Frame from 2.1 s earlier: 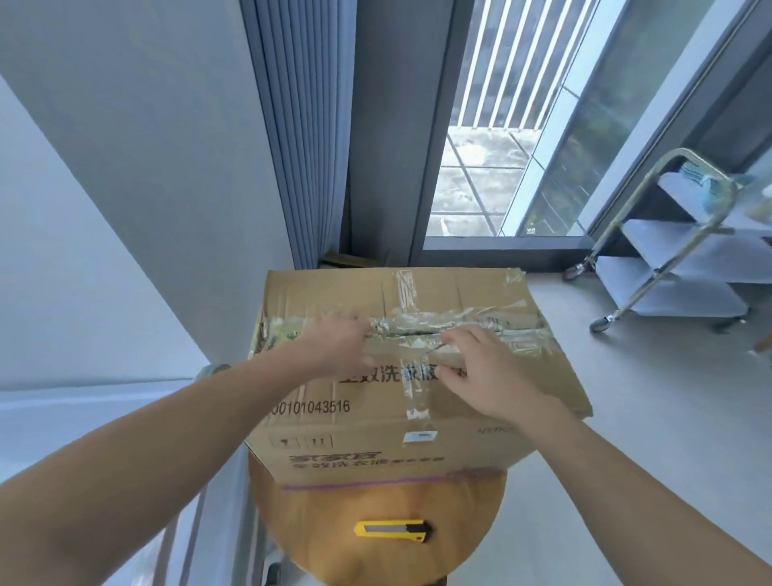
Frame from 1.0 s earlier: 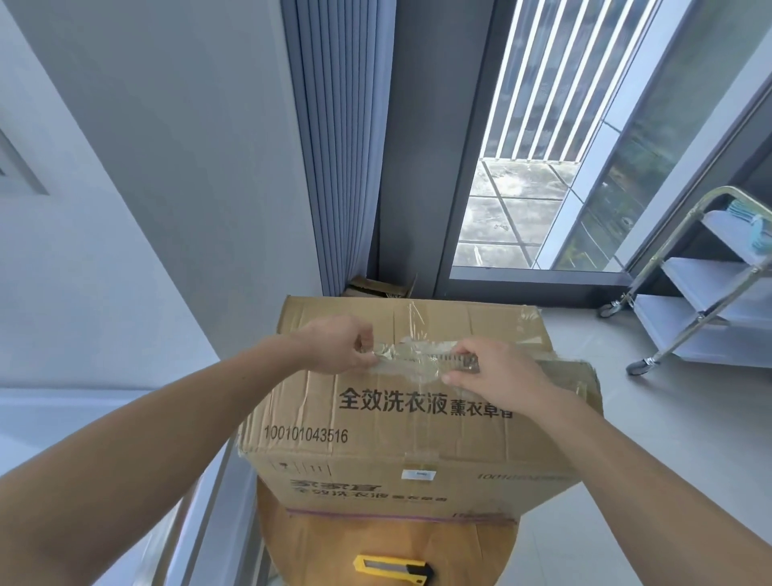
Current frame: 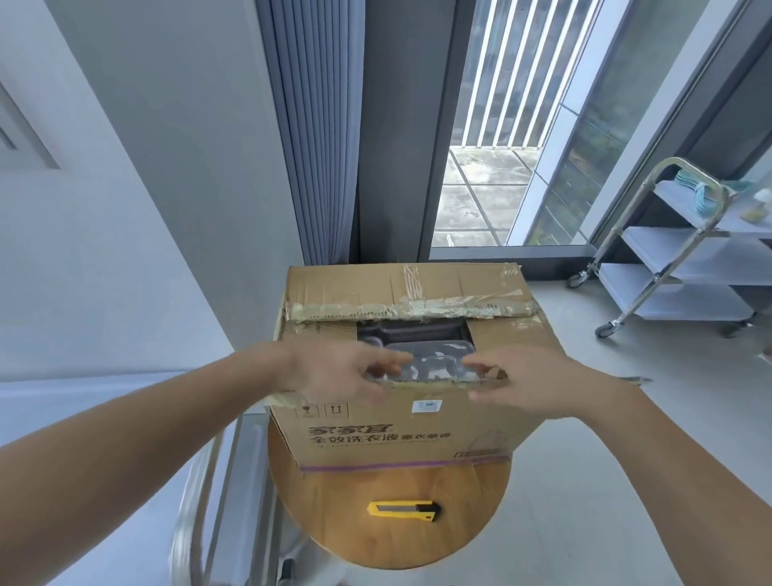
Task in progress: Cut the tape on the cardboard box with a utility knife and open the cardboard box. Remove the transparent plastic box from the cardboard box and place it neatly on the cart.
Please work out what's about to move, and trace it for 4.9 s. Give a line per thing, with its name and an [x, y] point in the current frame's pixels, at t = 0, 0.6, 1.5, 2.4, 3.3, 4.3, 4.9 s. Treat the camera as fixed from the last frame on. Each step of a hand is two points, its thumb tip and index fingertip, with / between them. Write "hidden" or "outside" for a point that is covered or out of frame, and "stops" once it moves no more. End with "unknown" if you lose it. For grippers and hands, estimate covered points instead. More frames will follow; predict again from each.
large cardboard box: [410, 362] [431, 374] [415, 364] [409, 325] [408, 352] [383, 324] [394, 332]
left hand: [392, 400]/[416, 364] [404, 443]/[391, 400] [395, 424]/[397, 404] [377, 268]/[378, 228] [362, 314]/[348, 260] [216, 290]/[206, 267] [289, 346]/[258, 347]
right hand: [465, 392]/[458, 358] [475, 417]/[466, 376] [435, 338]/[440, 321] [443, 239]/[438, 209] [415, 276]/[426, 272] [253, 306]/[241, 285] [272, 317]/[268, 297]

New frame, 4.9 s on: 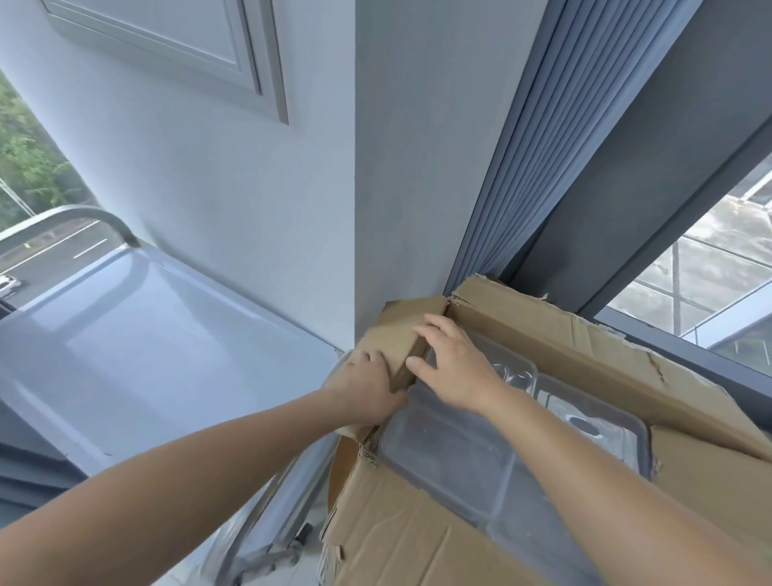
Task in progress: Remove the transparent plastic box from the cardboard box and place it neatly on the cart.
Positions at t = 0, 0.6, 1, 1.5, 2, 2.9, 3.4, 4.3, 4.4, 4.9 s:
large cardboard box: [543, 459] [545, 480] [539, 490] [489, 473] [488, 481] [472, 451] [458, 460] [518, 486] stops
clear plastic container: [446, 449] [446, 449] [446, 449] [446, 449] [446, 449] [446, 449] [446, 449] [399, 424] stops
left hand: [410, 393]/[379, 368] [389, 395]/[374, 410] [389, 391]/[379, 396] [349, 375]/[333, 370] [485, 432]/[497, 382] [664, 561]/[672, 509] [618, 527]/[626, 478] [358, 400]/[375, 362] [358, 401]/[376, 362] [368, 395]/[382, 357]
right hand: [409, 355]/[413, 324] [462, 425]/[456, 397] [563, 471]/[567, 436] [545, 496]/[570, 457] [643, 534]/[661, 484] outside outside [409, 432]/[458, 415] [402, 433]/[452, 423] [422, 424]/[446, 421]

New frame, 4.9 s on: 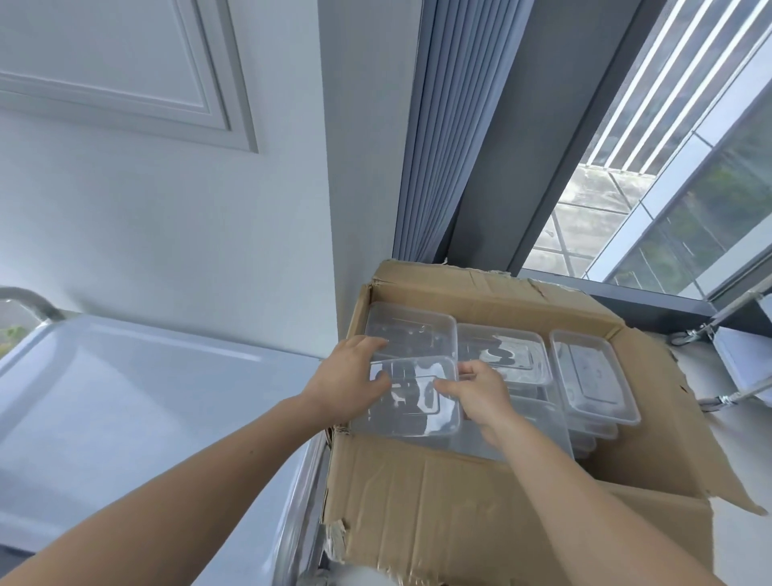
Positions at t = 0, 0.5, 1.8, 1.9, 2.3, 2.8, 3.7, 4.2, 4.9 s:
clear plastic container: [405, 396] [435, 351] [369, 321] [370, 321] [364, 317] [320, 331] outside outside outside
clear plastic container: [411, 332] hidden [423, 343] [425, 340] [418, 372] [432, 324] outside outside [51, 360]
left hand: [384, 369]/[383, 337] [398, 339]/[375, 313] [373, 325]/[345, 314] [371, 326]/[349, 314] [364, 325]/[341, 317] [313, 340]/[307, 330] outside outside outside
right hand: [430, 383]/[446, 375] [472, 346]/[487, 353] [415, 354]/[430, 305] [415, 357]/[428, 308] [414, 370]/[432, 343] [434, 334]/[450, 314] outside outside/[4, 405] [38, 359]/[74, 359]

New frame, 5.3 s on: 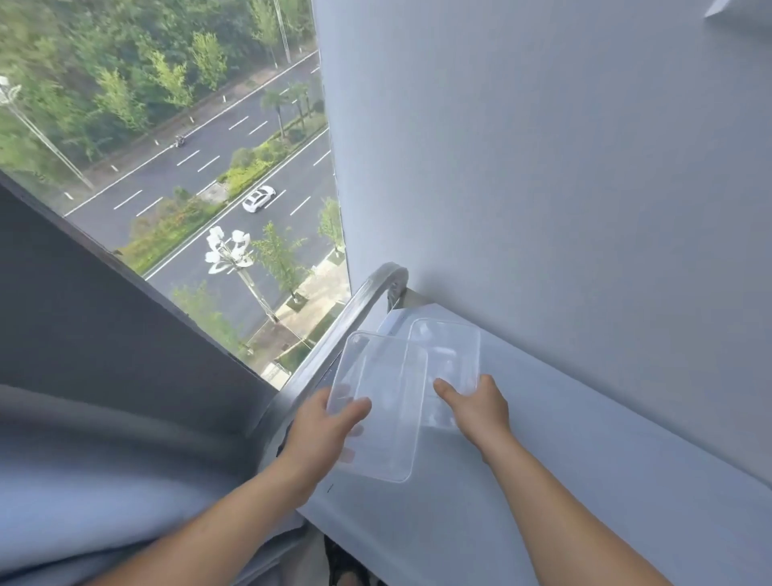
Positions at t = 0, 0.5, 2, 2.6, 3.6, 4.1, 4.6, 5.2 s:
clear plastic container: [376, 406] [371, 425] [429, 340] [423, 332] [432, 334] stops
clear plastic container: [443, 372] [423, 340] [419, 350] stops
left hand: [373, 403]/[360, 394] [363, 421]/[355, 413] [401, 339]/[392, 336] [385, 342]/[386, 338] [429, 373]/[401, 327] outside/[605, 537] unknown
right hand: [437, 380]/[466, 386] [411, 349]/[437, 367] [445, 313]/[464, 324] [437, 310]/[464, 333] [518, 381]/[537, 364] outside unknown

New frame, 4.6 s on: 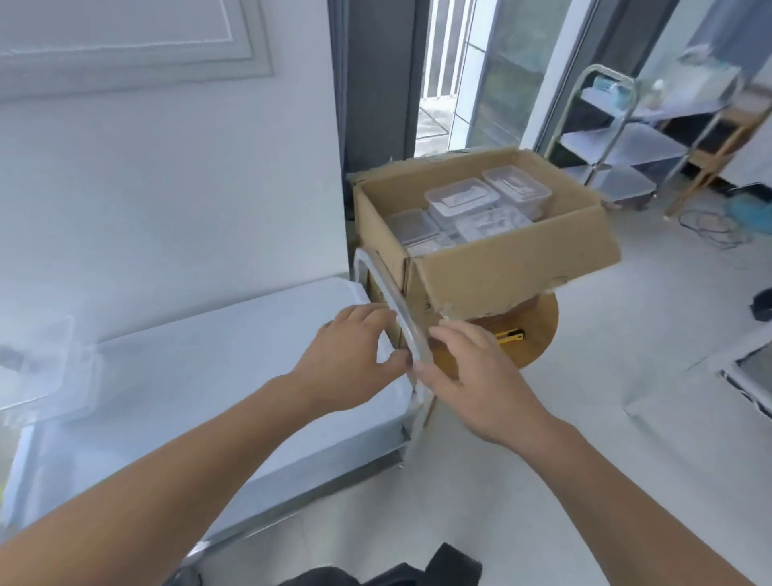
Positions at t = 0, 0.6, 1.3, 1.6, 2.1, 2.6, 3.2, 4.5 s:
clear plastic container: [492, 222] [492, 222] [492, 222] [492, 222] [498, 225] [487, 187] [458, 201] [416, 198]
clear plastic container: [462, 197] [462, 197] [462, 197] [462, 197] [462, 197] [462, 197] [458, 200] [455, 174]
left hand: [407, 345]/[396, 307] [470, 294]/[454, 262] [427, 225]/[414, 206] [463, 208]/[445, 195] [475, 217]/[455, 212] [475, 181]/[450, 192] [451, 200]/[445, 201] [414, 197]/[383, 213]
right hand: [416, 356]/[427, 322] [496, 300]/[491, 276] [450, 222]/[445, 211] [479, 207]/[470, 197] [487, 222]/[478, 214] [486, 177]/[492, 176] [465, 193]/[454, 183] [455, 173]/[454, 154]

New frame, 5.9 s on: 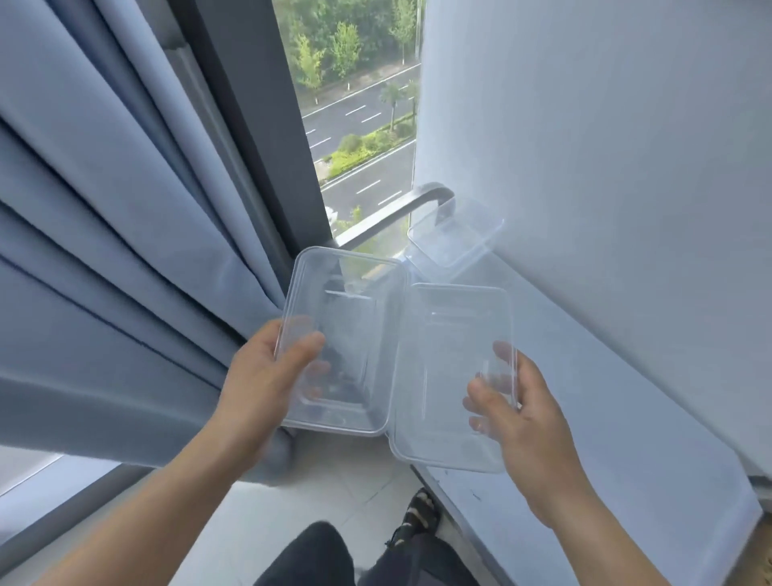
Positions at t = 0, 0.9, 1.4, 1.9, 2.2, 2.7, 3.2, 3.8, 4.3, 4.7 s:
clear plastic container: [341, 341] [327, 294] [325, 298] [337, 290] [377, 273] [379, 281] stops
clear plastic container: [454, 376] [389, 313] [383, 293] [377, 298] stops
left hand: [318, 336]/[320, 329] [315, 280]/[317, 283] [311, 287]/[314, 286] [329, 279]/[324, 275] [365, 260]/[366, 252] [346, 281]/[346, 269] [340, 289]/[343, 274] [360, 267]/[359, 236] [420, 354]/[451, 307] outside/[627, 581]
right hand: [473, 376]/[491, 342] [396, 321]/[410, 319] [388, 306]/[397, 325] [404, 295]/[413, 316] [397, 258]/[406, 273] [394, 280]/[405, 301] [392, 281]/[402, 304] [413, 276]/[445, 278] [428, 379]/[482, 372] outside

